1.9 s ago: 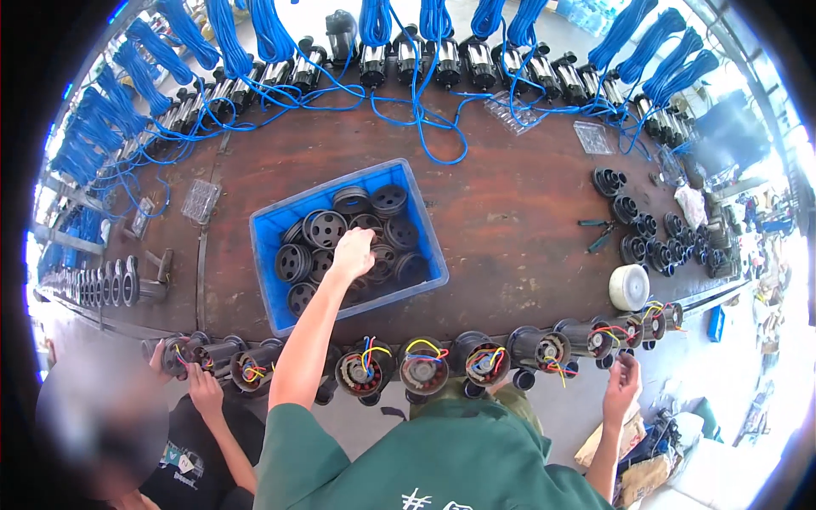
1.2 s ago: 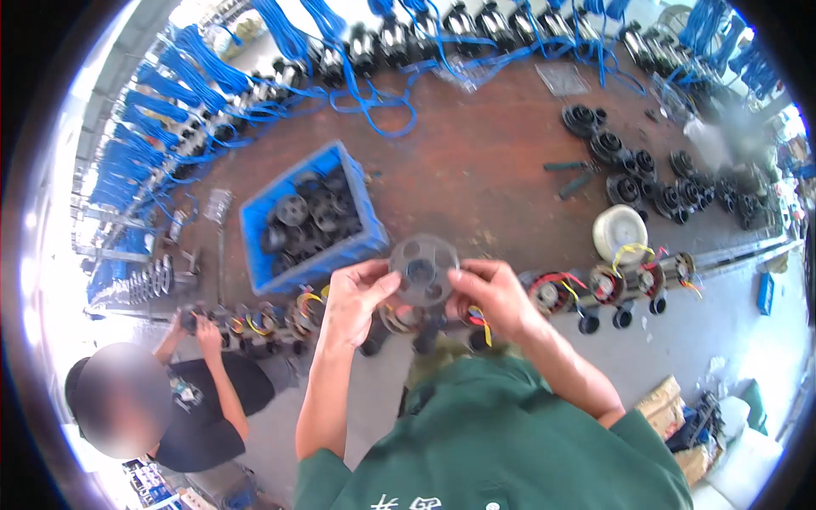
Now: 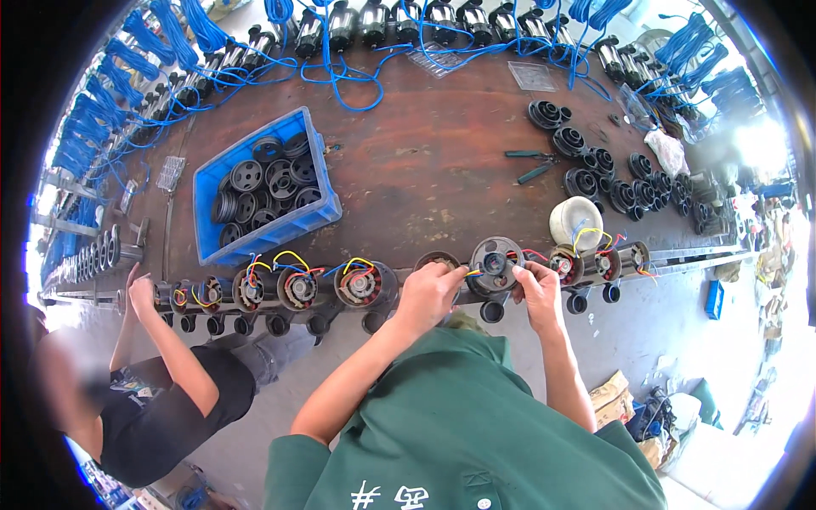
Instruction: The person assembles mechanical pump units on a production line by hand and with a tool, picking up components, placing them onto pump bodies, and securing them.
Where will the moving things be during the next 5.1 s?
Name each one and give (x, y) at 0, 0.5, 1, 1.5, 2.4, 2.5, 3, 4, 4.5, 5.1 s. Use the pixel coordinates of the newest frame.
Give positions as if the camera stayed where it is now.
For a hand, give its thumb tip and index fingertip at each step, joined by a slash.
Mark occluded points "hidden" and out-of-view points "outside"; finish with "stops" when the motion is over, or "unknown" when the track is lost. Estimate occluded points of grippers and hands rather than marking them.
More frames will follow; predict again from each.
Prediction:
gray round metal end cap with holes: (496, 264) (489, 269) (439, 294) (438, 297) (461, 277) (461, 277) (439, 272) stops
gray round metal end cap with holes: hidden hidden hidden hidden hidden hidden hidden (534, 283) (602, 277) (579, 276)
red, yellow and blue motor wires: (468, 273) (474, 272) (434, 285) (449, 276) (486, 254) (486, 256) (468, 260) stops
red, yellow and blue motor wires: (529, 255) (529, 255) (529, 255) (529, 255) (529, 255) (529, 255) (529, 255) (529, 255) (529, 255) (510, 248)
left hand: (461, 285)/(463, 270) (463, 278)/(463, 267) (422, 283)/(428, 268) (443, 288)/(447, 275) (483, 259)/(483, 253) (485, 260)/(485, 253) (327, 169)/(321, 168) (524, 259)/(504, 229) (498, 276)/(502, 262) (509, 245)/(511, 240)
right hand: (515, 267)/(511, 275) (496, 287)/(503, 282) (449, 325)/(448, 317) (448, 324)/(445, 311) (437, 305)/(434, 291) (435, 303)/(432, 288) (425, 292)/(430, 284) (547, 301)/(580, 272) (613, 282)/(606, 290) (590, 287)/(581, 298)

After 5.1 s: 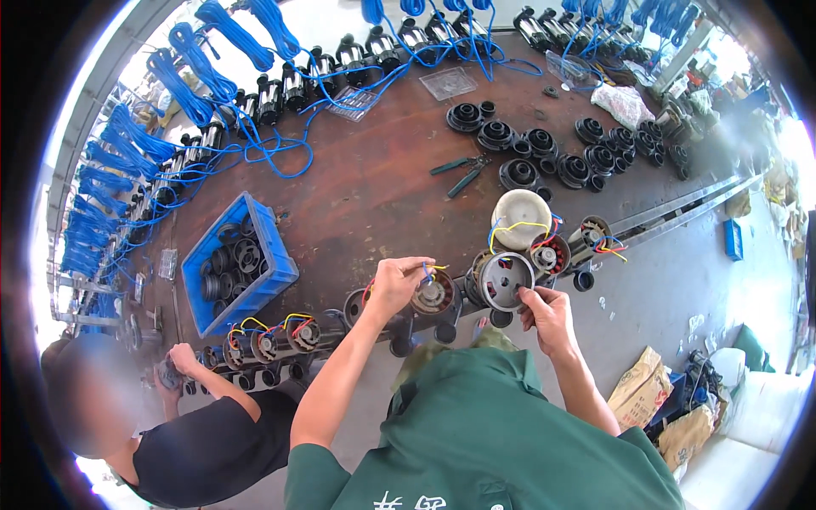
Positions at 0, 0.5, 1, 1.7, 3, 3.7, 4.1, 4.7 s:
gray round metal end cap with holes: (506, 280) (452, 278) (455, 271) (450, 278) (429, 291) stops
gray round metal end cap with holes: hidden hidden hidden hidden hidden (251, 251) (275, 229) (571, 265)
red, yellow and blue motor wires: (431, 270) (428, 250) (447, 256) hidden (413, 269) (418, 287) stops
left hand: (429, 268)/(433, 262) (432, 254)/(435, 251) (437, 273)/(441, 258) (426, 278)/(433, 275) (417, 273)/(417, 267) (269, 258)/(245, 253) (292, 251)/(260, 212) (479, 266)/(461, 247)
right hand: (522, 289)/(517, 303) (477, 282)/(475, 294) (477, 271)/(476, 285) (464, 280)/(464, 294) (447, 286)/(461, 286) (482, 309)/(491, 313) (440, 295)/(440, 298) (583, 274)/(583, 289)

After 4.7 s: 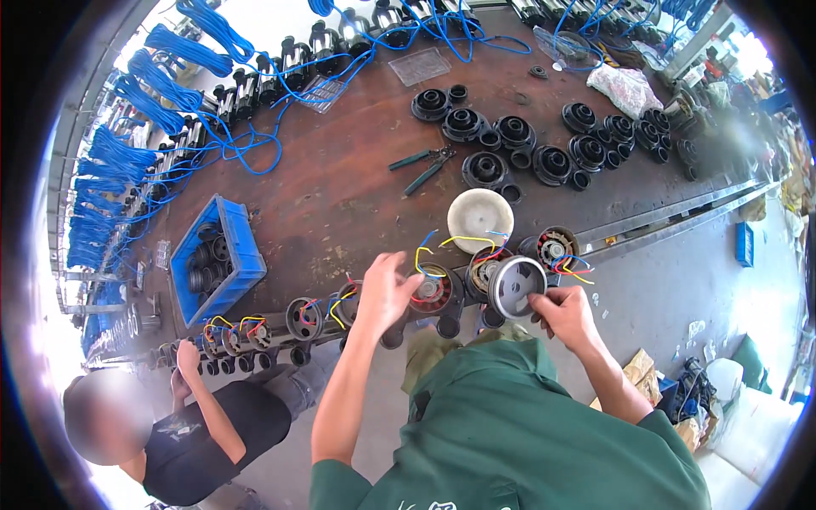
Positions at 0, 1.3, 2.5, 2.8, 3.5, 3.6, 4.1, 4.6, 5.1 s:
gray round metal end cap with holes: (518, 286) (474, 284) (473, 266) (470, 268) (469, 260) (464, 260) (457, 258) stops
red, yellow and blue motor wires: (427, 255) (441, 259) (446, 252) (445, 252) (442, 249) (442, 249) (448, 248) (446, 251) (441, 249)
left hand: (414, 279)/(399, 256) (432, 262)/(440, 265) (447, 258)/(456, 260) (446, 261)/(452, 259) (446, 259)/(445, 251) (447, 258)/(445, 249) (446, 264)/(441, 244) (443, 255)/(446, 246) (448, 262)/(445, 253)
right hand: (530, 298)/(530, 313) (490, 289)/(488, 305) (497, 273)/(493, 292) (503, 275)/(501, 291) (490, 267)/(487, 287) (490, 266)/(487, 285) (499, 268)/(491, 281) (496, 261)/(489, 276) (485, 269)/(482, 285)

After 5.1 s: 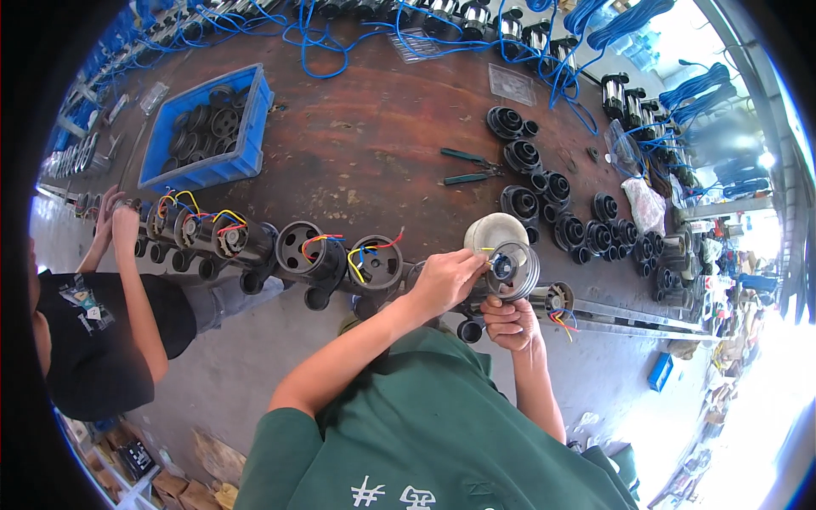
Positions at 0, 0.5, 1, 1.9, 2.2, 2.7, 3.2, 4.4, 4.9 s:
gray round metal end cap with holes: (511, 270) (473, 282) (464, 295) (445, 282) (451, 277) stops
gray round metal end cap with holes: hidden hidden hidden hidden hidden hidden (266, 98) (566, 309) (566, 275)
red, yellow and blue motor wires: (490, 255) (479, 275) (479, 275) (476, 266) (473, 259) stops
red, yellow and blue motor wires: (510, 266) (510, 266) (510, 266) (510, 266) (510, 266) (510, 266) (510, 266) (508, 247) (529, 259)
left hand: (483, 269)/(486, 260) (446, 285)/(450, 241) (443, 282)/(452, 264) (476, 264)/(478, 253) (352, 134)/(349, 126) (239, 115)/(241, 114) (233, 92)/(253, 85) (504, 261)/(503, 269) (513, 268)/(503, 267)
right hand: (509, 290)/(499, 303) (479, 296)/(478, 315) (471, 303)/(473, 312) (440, 291)/(448, 310) (464, 303)/(465, 325) (465, 351)/(468, 362) (448, 288)/(454, 289) (582, 322)/(569, 321) (581, 287)/(570, 290)

